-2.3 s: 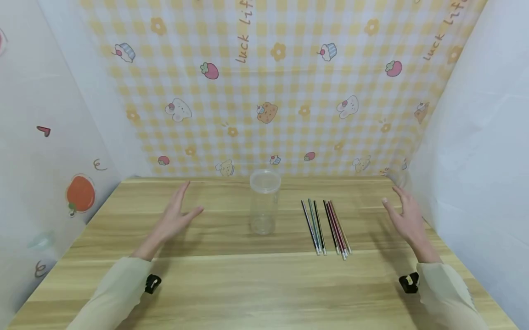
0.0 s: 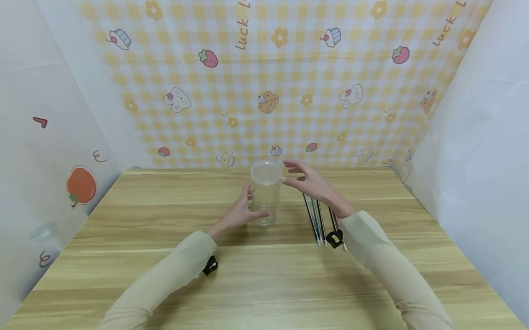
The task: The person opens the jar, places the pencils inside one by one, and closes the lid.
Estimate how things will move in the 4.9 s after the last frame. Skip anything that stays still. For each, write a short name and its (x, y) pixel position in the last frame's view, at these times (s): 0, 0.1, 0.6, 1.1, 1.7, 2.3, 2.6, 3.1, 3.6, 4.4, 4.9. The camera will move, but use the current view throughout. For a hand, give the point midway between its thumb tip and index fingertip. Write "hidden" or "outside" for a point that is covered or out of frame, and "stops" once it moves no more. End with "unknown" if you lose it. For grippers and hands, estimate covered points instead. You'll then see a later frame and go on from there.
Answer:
right hand: (280, 169) (275, 168) (257, 169) (255, 171) (254, 169) (259, 169) (264, 169) (255, 169) (259, 170) (253, 169) (254, 168)

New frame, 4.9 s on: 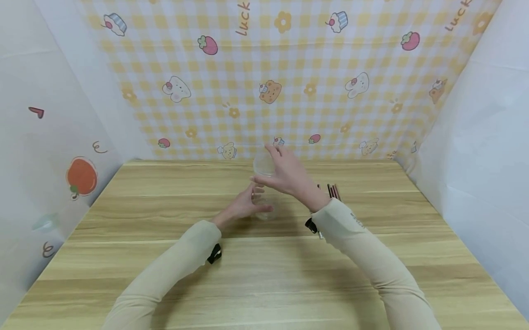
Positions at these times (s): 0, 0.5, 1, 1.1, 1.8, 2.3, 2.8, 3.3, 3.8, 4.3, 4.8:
clear plastic jar lid: (267, 164) (267, 162) (287, 146) (292, 146) (328, 152) (346, 158) (364, 168) (376, 179) (382, 193) (384, 202) (383, 204)
right hand: (255, 161) (256, 157) (282, 137) (288, 136) (335, 140) (354, 147) (373, 157) (386, 169) (389, 181) (393, 189) (396, 190)

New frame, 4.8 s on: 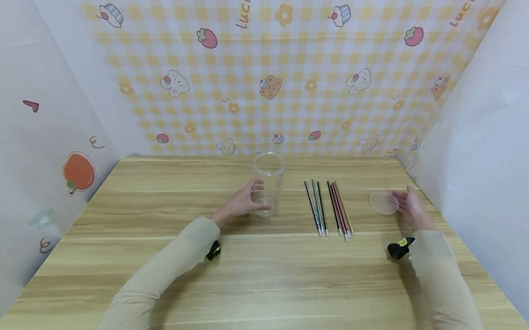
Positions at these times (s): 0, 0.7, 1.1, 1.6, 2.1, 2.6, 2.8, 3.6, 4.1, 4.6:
right hand: (396, 188) (388, 180) (366, 181) (354, 186) (349, 189) (343, 191) (341, 193) (341, 193) (341, 194) (346, 187)

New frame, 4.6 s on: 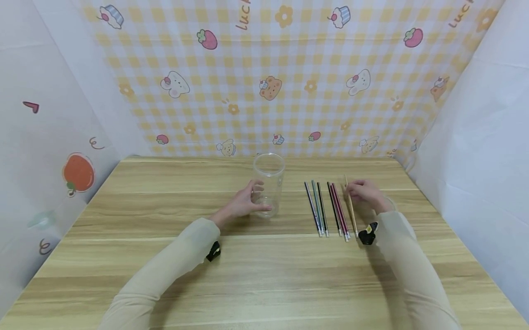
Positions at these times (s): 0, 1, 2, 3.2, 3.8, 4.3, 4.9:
yellow pencil: (351, 207) (350, 187) (341, 156) (315, 142) (288, 159) (277, 171) (274, 180)
right hand: (346, 188) (356, 167) (361, 140) (336, 128) (307, 142) (291, 147) (283, 149)

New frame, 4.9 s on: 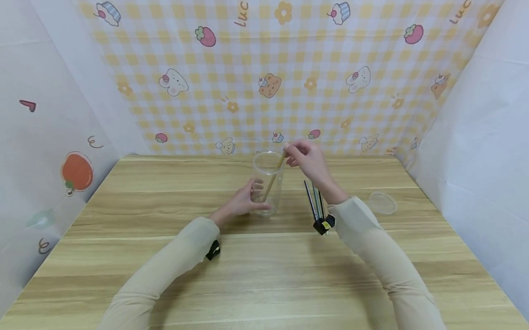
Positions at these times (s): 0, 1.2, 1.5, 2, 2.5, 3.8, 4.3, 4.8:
black striped pencil: (322, 207) (322, 207) (322, 207) (322, 207) (322, 207) (325, 207) (330, 203) (335, 189)
right hand: (282, 147) (285, 147) (304, 148) (328, 165) (324, 181) (318, 187) (321, 177) (333, 160)

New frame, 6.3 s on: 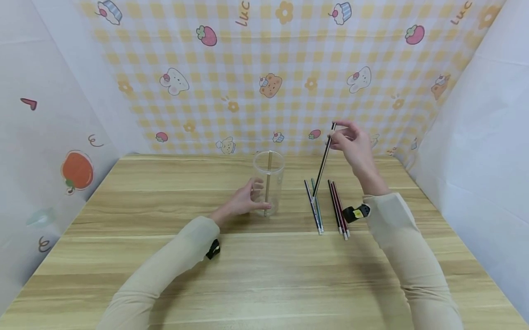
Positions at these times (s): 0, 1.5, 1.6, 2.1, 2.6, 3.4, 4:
black striped pencil: (323, 162) (295, 134) (291, 139) (275, 165) (268, 178) (267, 182) (267, 182)
right hand: (331, 126) (321, 106) (313, 111) (284, 132) (268, 144) (275, 139) (306, 148)

